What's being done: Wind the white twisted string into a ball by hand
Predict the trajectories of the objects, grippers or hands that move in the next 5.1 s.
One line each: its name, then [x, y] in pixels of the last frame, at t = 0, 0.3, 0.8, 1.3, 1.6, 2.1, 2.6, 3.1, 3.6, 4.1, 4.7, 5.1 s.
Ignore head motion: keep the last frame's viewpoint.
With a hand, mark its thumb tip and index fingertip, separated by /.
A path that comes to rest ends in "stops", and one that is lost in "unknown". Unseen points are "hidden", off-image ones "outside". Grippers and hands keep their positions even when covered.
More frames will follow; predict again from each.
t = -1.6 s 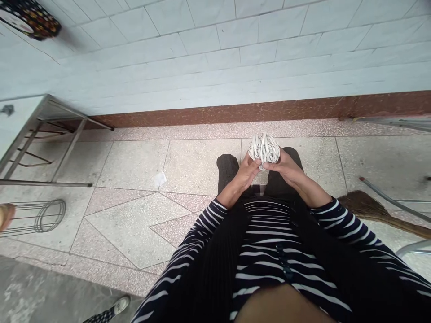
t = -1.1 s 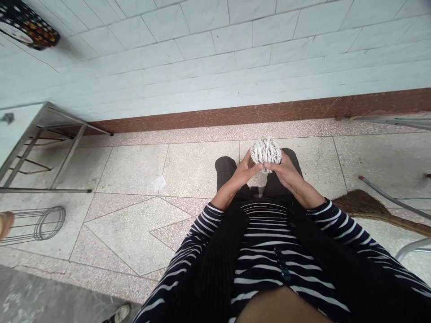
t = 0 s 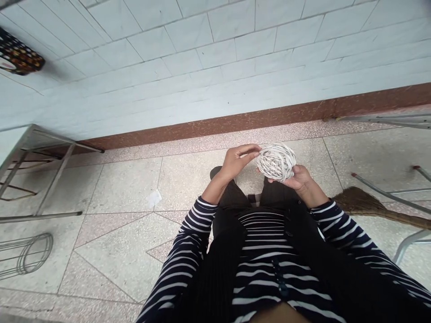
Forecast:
large ball of white string: [277, 161] [278, 158] [273, 159] [269, 166] [269, 167] [267, 160] [253, 149] [257, 151] [264, 157] [265, 157] [267, 157] [265, 160]
left hand: [261, 153]/[261, 152] [256, 148]/[257, 147] [247, 136]/[250, 135] [265, 142]/[264, 145] [259, 154]/[261, 156] [264, 179]/[262, 161] [247, 155]/[253, 146] [258, 161]/[250, 147] [262, 168]/[254, 145] [259, 167]/[251, 149] [257, 155]/[258, 150] [257, 158]/[263, 153]
right hand: [291, 168]/[263, 154] [287, 165]/[266, 152] [276, 164]/[268, 158] [273, 182]/[262, 156] [276, 179]/[259, 156] [270, 161]/[258, 156] [261, 166]/[266, 133] [260, 167]/[265, 135] [274, 157]/[265, 150] [268, 159]/[266, 144] [263, 168]/[268, 142] [262, 173]/[263, 142]

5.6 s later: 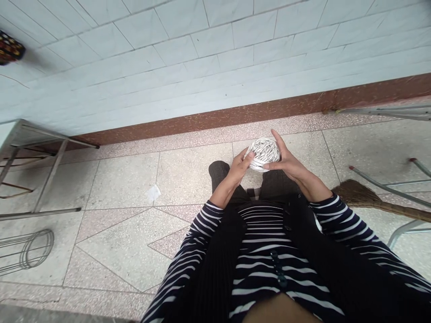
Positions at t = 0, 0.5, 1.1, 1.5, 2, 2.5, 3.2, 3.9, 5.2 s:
large ball of white string: [263, 153] [255, 150] [261, 151] [256, 142] [251, 132] stops
small coil of white string: hidden hidden hidden hidden hidden [264, 167] [261, 143] [259, 157] [256, 121]
left hand: [254, 151]/[259, 148] [245, 147]/[251, 143] [245, 159]/[246, 163] [247, 154]/[251, 158] [247, 157]/[251, 156] [249, 160]/[255, 155] [244, 139]/[250, 142] [250, 145]/[249, 153] [260, 140]/[262, 141]
right hand: [261, 167]/[269, 128] [264, 159]/[265, 134] [257, 155]/[261, 140] unknown

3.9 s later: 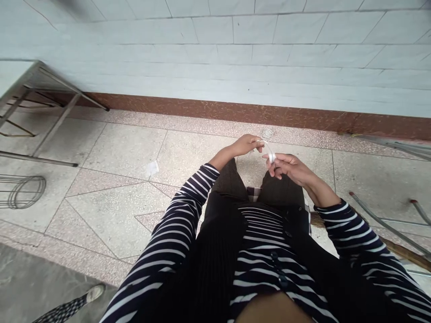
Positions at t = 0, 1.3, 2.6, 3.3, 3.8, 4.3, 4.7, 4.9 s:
small coil of white string: [272, 157] [283, 118] [278, 129] [265, 155] [265, 153] [269, 150] [279, 127] [268, 136]
left hand: [265, 143]/[260, 152] [276, 141]/[277, 143] [263, 156]/[259, 164] [258, 148]/[254, 155] [259, 154]/[259, 158] [260, 154]/[262, 158] [259, 146]/[257, 152] [255, 145]/[251, 152]
right hand: [271, 160]/[263, 160] [279, 121]/[269, 116] [266, 145]/[268, 130] [264, 174]/[259, 152] [264, 173]/[260, 150] [266, 172]/[262, 147] [274, 158]/[269, 115] [263, 162]/[261, 134]

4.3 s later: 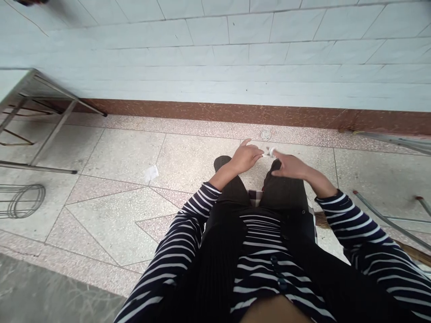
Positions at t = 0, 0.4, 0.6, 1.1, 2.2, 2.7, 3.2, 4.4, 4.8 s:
small coil of white string: [271, 152] [281, 129] [269, 138] [271, 135] [255, 166] [261, 170] [264, 166] [273, 140] [267, 156]
left hand: [261, 156]/[263, 160] [259, 149]/[258, 155] [255, 147]/[252, 154] [256, 156]/[255, 161] [254, 153]/[256, 157] [257, 156]/[258, 159] [256, 157]/[258, 160] [259, 163]/[260, 167] [253, 157]/[254, 160]
right hand: [269, 175]/[263, 149] [276, 162]/[270, 117] [264, 164]/[261, 135] [264, 165]/[261, 136] [262, 187]/[247, 162] [268, 189]/[251, 165] [268, 188]/[251, 168] [267, 166]/[260, 136] [267, 171]/[256, 156]

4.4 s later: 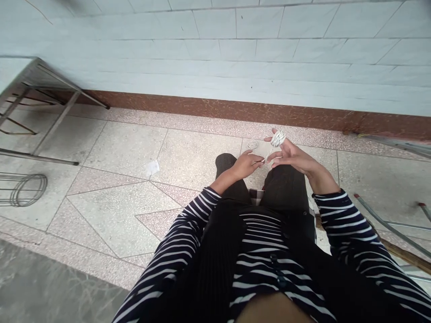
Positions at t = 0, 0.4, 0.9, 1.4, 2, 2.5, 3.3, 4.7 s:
small coil of white string: [277, 139] [271, 155] [269, 152] [272, 158] [270, 158] [270, 155] [270, 158] [263, 161]
left hand: [262, 162]/[263, 166] [256, 156]/[257, 159] [261, 159]/[263, 161] [264, 157]/[268, 155] [269, 161]/[272, 157] [269, 157]/[269, 154] [269, 161]/[268, 157] [252, 136]/[255, 138]
right hand: [271, 165]/[265, 135] [271, 170]/[259, 155] [264, 175]/[262, 159] [267, 164]/[264, 162] [270, 161]/[268, 163] [269, 157]/[272, 158] [266, 164]/[268, 156] [265, 161]/[266, 157]

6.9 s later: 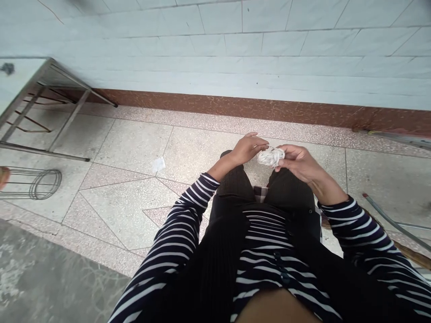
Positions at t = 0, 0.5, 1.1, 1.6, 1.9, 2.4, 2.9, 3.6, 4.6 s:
small coil of white string: [271, 157] [273, 160] [271, 155] [270, 154] [272, 179] [291, 147] [302, 147] [283, 156] [269, 163]
left hand: [267, 147]/[266, 153] [264, 145]/[263, 148] [266, 142]/[265, 147] [265, 152]/[261, 158] [270, 160]/[269, 164] [270, 170]/[270, 172] [272, 173]/[271, 178] [272, 175]/[270, 179] [267, 160]/[267, 163]
right hand: [274, 161]/[273, 156] [278, 161]/[276, 156] [275, 159]/[274, 155] [269, 155]/[275, 153] [274, 179]/[273, 177] [283, 153]/[291, 154] [297, 150]/[304, 151] [279, 161]/[286, 161] [270, 168]/[269, 158]

